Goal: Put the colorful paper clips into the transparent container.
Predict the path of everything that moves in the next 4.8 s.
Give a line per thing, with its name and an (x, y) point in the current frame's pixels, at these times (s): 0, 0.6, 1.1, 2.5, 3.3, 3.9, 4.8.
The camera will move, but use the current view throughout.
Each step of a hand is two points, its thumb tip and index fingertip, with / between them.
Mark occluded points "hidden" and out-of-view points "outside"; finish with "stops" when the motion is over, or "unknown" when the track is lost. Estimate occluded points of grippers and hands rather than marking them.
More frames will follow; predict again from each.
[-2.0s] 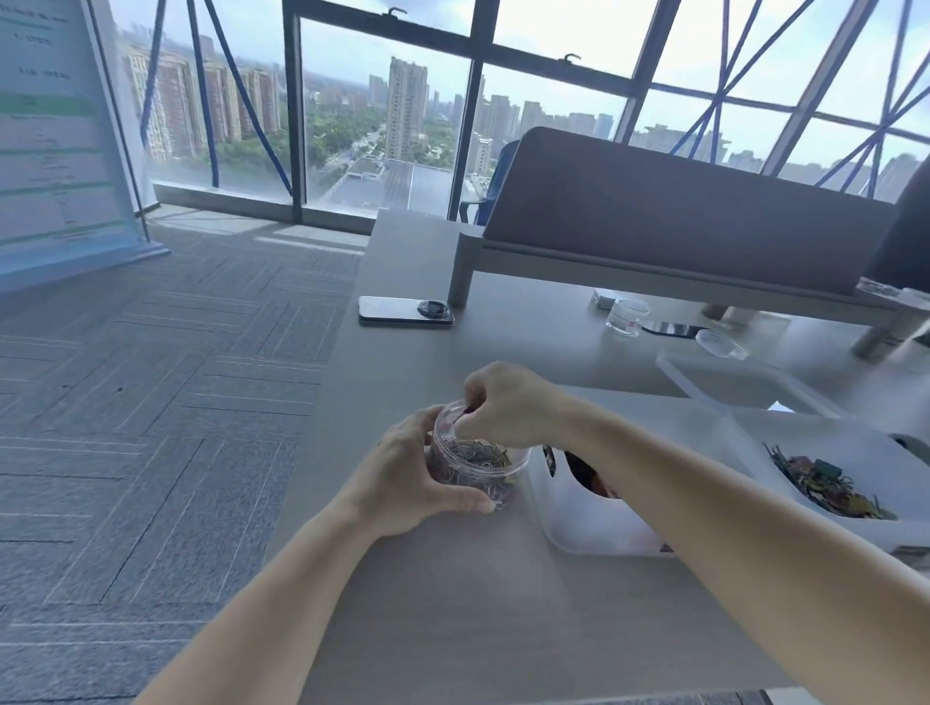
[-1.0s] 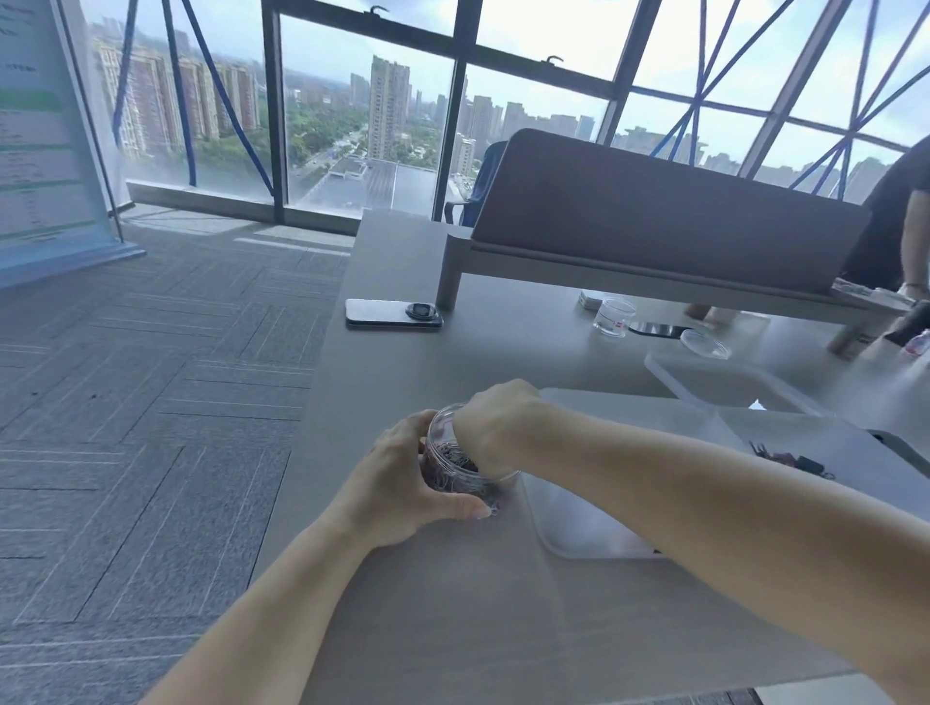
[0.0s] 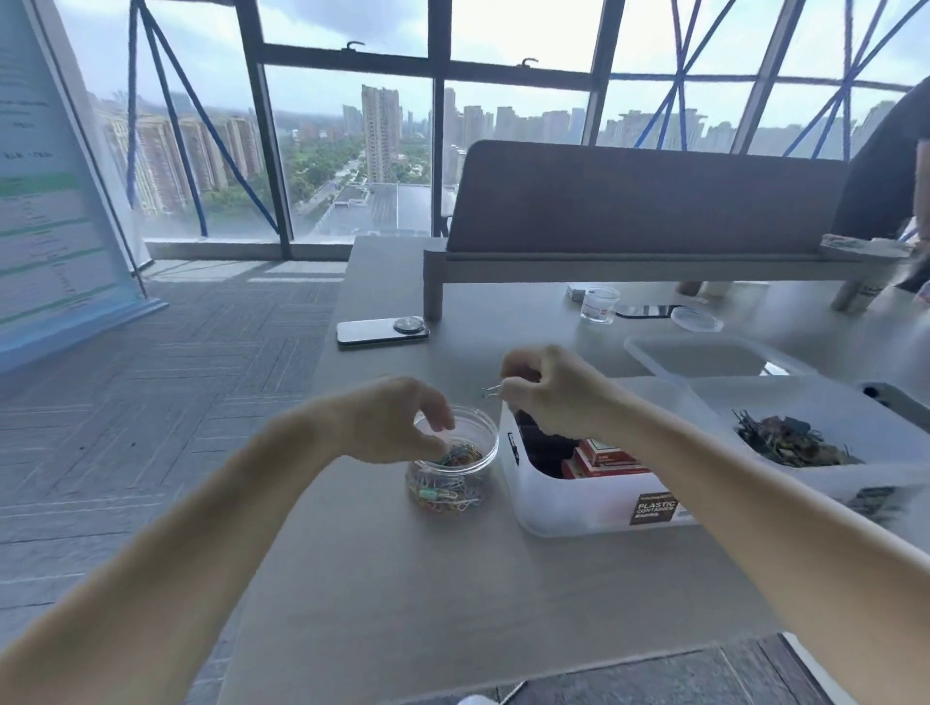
silver paper clip: (494, 390) hidden hidden (640, 409) outside outside hidden
left hand: (447, 444)/(456, 428) (414, 480)/(428, 498) (427, 488)/(457, 489) (631, 434)/(642, 409) outside outside outside
right hand: (503, 388)/(508, 402) (541, 400)/(554, 406) (563, 428)/(540, 443) (638, 416)/(654, 430) outside unknown

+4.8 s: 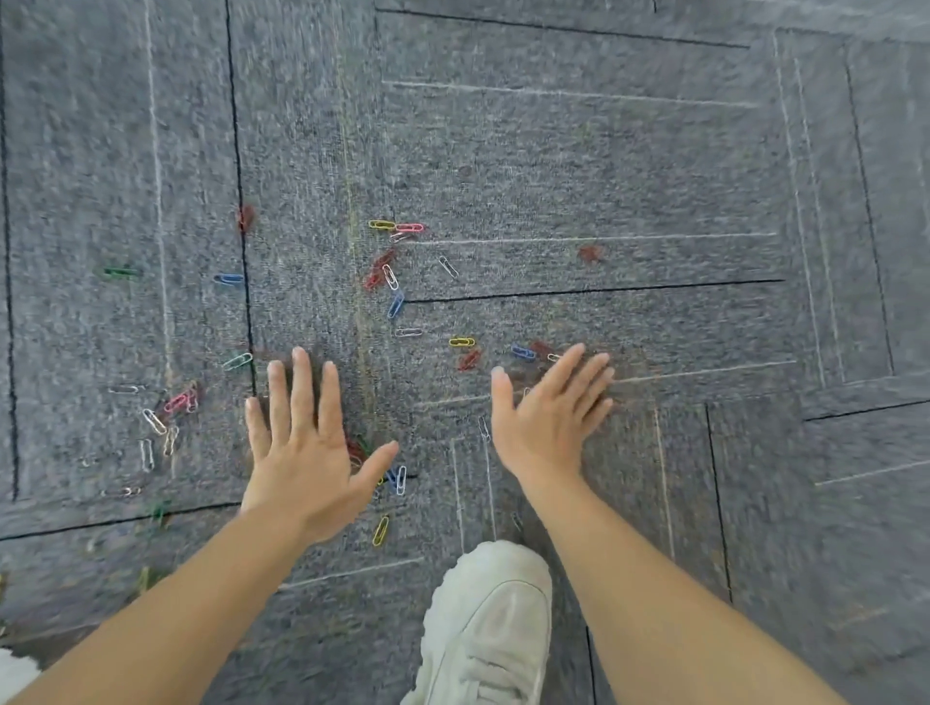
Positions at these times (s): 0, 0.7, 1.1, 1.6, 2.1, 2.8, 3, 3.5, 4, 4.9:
bunch of colorful paper clips: (392, 356) (397, 345) (383, 349) (337, 347) (309, 338) (284, 349) (249, 378) (342, 352) (274, 383) (223, 417)
left hand: (397, 435)/(320, 358) (373, 405)/(291, 328) (316, 367)/(207, 339) (226, 320)/(131, 269) (291, 355)/(269, 291) (259, 377)/(270, 366) (188, 332)/(167, 287) (299, 408)/(295, 369) (206, 433)/(119, 364) outside
right hand: (502, 369)/(586, 349) (474, 271)/(541, 228) (459, 351)/(536, 325) (367, 255)/(422, 193) (309, 249)/(301, 198) (223, 247)/(214, 199) (258, 291)/(245, 268) (447, 309)/(510, 282) (379, 356)/(428, 314) (203, 380)/(227, 310)

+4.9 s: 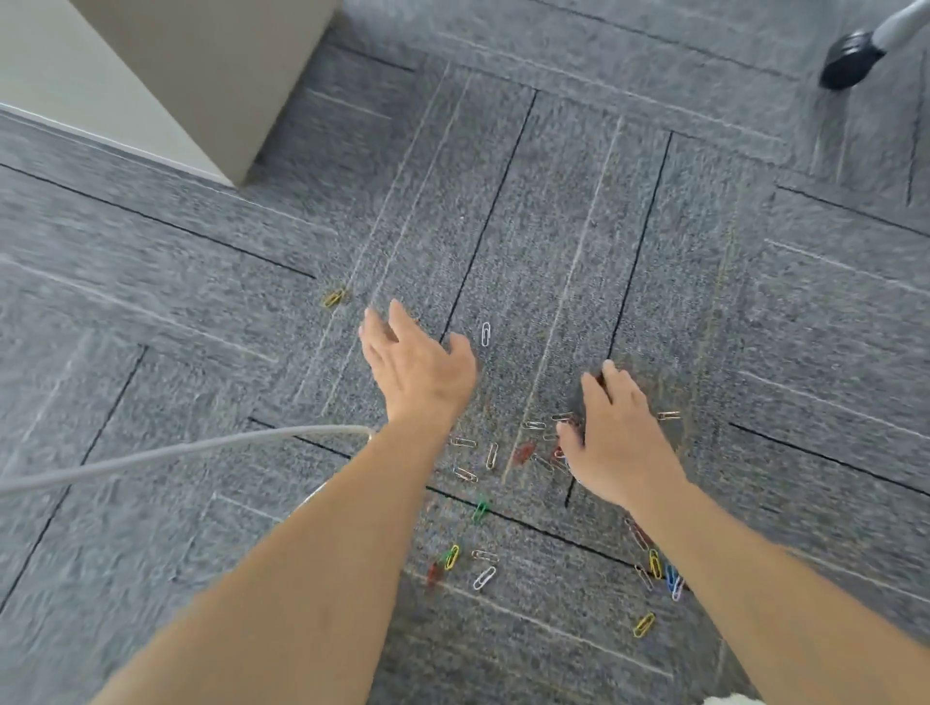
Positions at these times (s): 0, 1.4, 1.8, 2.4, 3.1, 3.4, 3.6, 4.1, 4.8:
bunch of colorful paper clips: (549, 451) (603, 445) (603, 445) (603, 445) (587, 446) (603, 441) (590, 454) stops
left hand: (450, 333)/(387, 304) (629, 607)/(586, 512) outside (453, 568)/(383, 507) (531, 524)/(461, 467) (625, 544)/(578, 461) (575, 558)/(511, 482) (558, 556)/(493, 486) (548, 564)/(500, 485)
right hand: (561, 417)/(587, 369) (827, 648)/(795, 570) outside (577, 596)/(665, 541) (586, 539)/(619, 474) (717, 558)/(815, 564) (622, 506)/(711, 486) (761, 611)/(848, 604) (754, 540)/(747, 542)

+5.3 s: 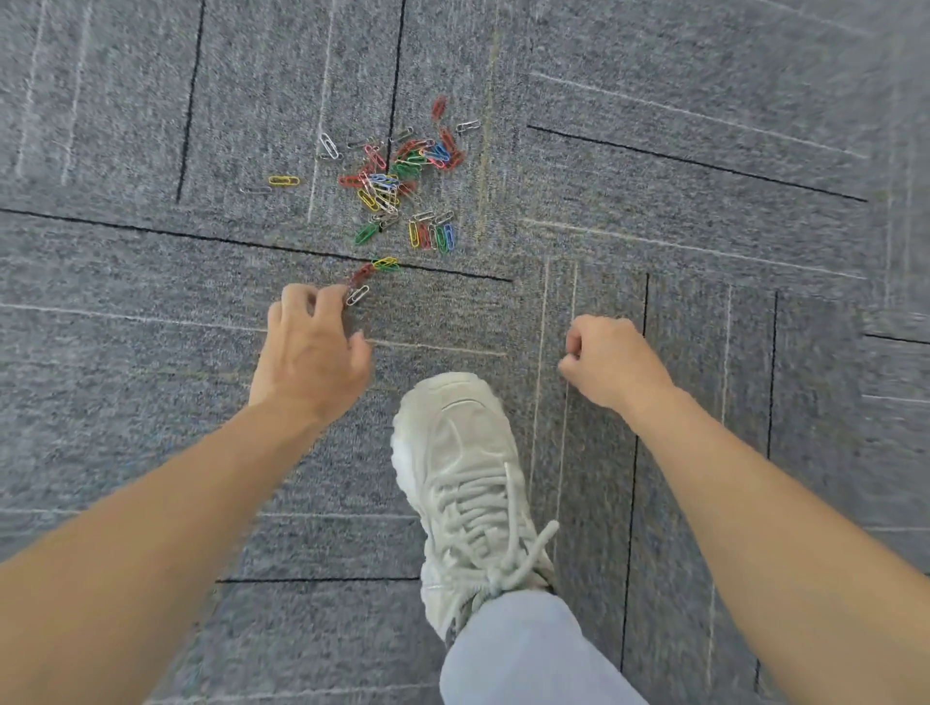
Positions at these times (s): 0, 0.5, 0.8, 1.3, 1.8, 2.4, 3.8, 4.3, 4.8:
bunch of colorful paper clips: (398, 180) (398, 180) (398, 180) (398, 180) (390, 184) (414, 210) (438, 269) (457, 287) (420, 278)
left hand: (359, 328)/(338, 285) (362, 312)/(352, 281) (366, 265)/(371, 262) (377, 268)/(322, 209) (404, 237)/(353, 164) (389, 220)/(382, 142) (467, 278)/(410, 190) (469, 297)/(450, 253) (469, 213)/(436, 239)
right hand: (567, 357)/(572, 358) (462, 253)/(469, 250) (478, 253)/(485, 253) (432, 262)/(432, 268) (421, 216)/(404, 186) (460, 182)/(427, 154) (533, 273)/(509, 253) (504, 287)/(505, 268) (518, 290)/(511, 277)

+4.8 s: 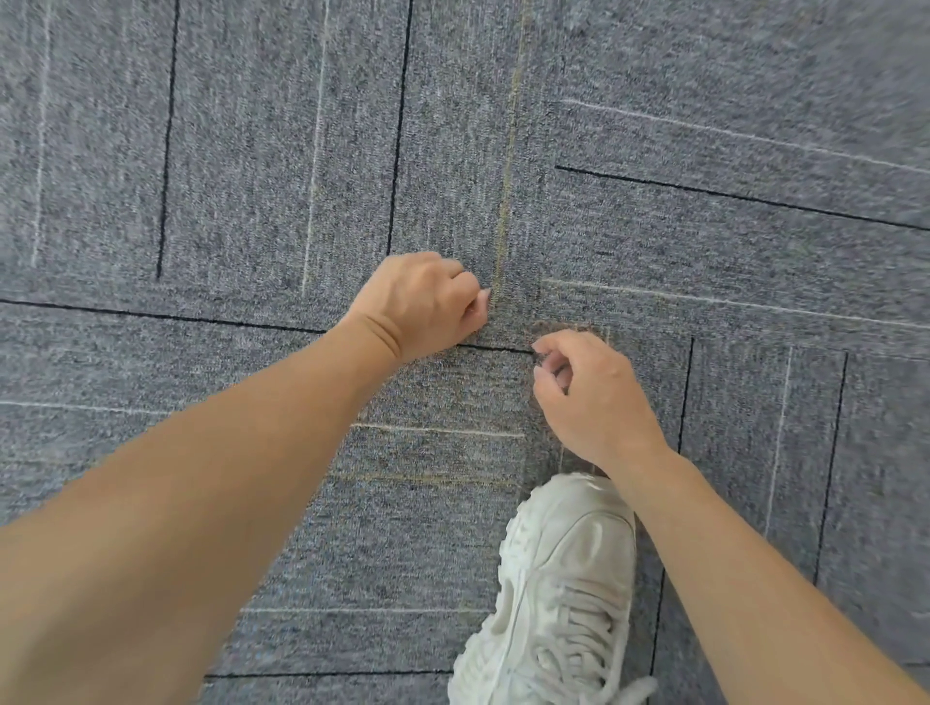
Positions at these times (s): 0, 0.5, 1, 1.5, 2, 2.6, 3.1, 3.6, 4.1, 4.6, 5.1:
bunch of colorful paper clips: (426, 355) (375, 354) (349, 376) (324, 399) (299, 421) (364, 373) (338, 371) (285, 404) hidden hidden hidden
small bunch of paper clips: hidden hidden hidden hidden hidden (448, 380) (448, 380) (451, 388) (459, 386) (439, 406) (418, 427)
left hand: (484, 282)/(445, 312) (384, 289)/(365, 324) (286, 338)/(267, 389) (305, 369)/(287, 424) (304, 370)/(326, 389) (356, 341)/(391, 335) (336, 325)/(361, 331) (272, 330)/(290, 385) (289, 353)/(272, 410) (311, 366)/(275, 417) (308, 391)/(291, 442)
right hand: (540, 367)/(532, 347) (529, 326)/(516, 320) (340, 346)/(403, 264) (394, 357)/(362, 321) (411, 349)/(394, 344) (437, 321)/(431, 311) (458, 349)/(446, 336) (422, 407)/(459, 380) (450, 403)/(467, 403) (414, 406)/(445, 410) (405, 402)/(416, 419)

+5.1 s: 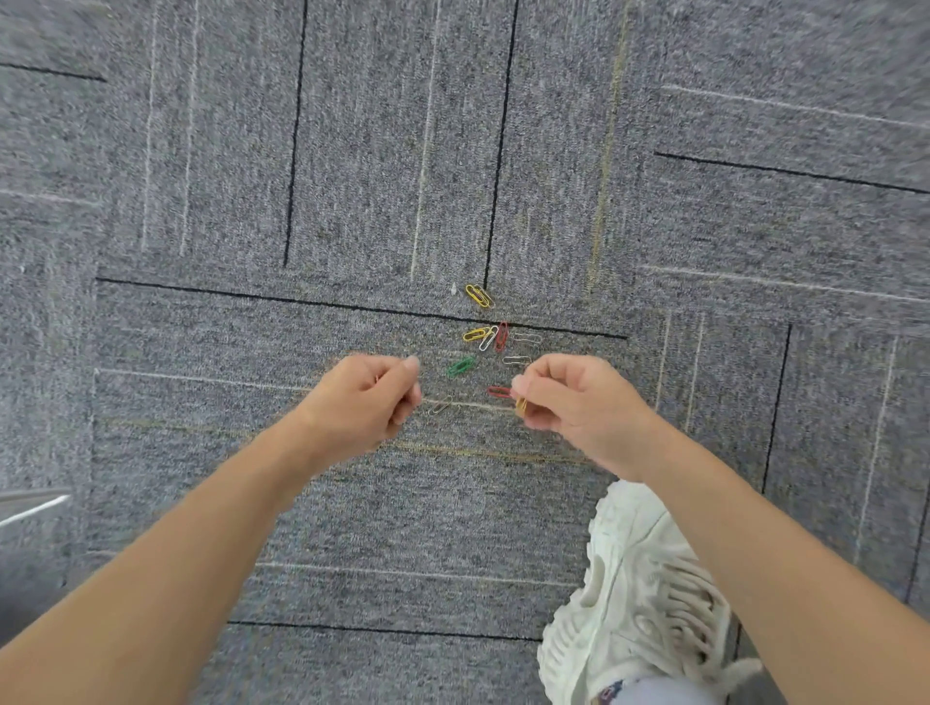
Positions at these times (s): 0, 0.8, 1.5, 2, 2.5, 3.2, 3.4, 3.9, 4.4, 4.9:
bunch of colorful paper clips: hidden (401, 411) (345, 396) (360, 395) (371, 397) stops
small bunch of paper clips: (523, 406) (506, 399) (490, 392) (505, 395) (519, 397) (556, 363) (567, 353) (546, 357) (525, 361) (504, 364)
left hand: (420, 370)/(406, 416) (435, 389)/(392, 420) (375, 369)/(355, 409) (376, 367)/(358, 407) stops
right hand: (511, 382)/(523, 398) (481, 387)/(503, 389) (483, 377)/(496, 377) (436, 396)/(441, 389) (525, 412)/(522, 384) (526, 336)/(541, 350) (583, 350)/(578, 339) (495, 363)/(518, 371) (468, 352)/(490, 363) (493, 368)/(497, 355)

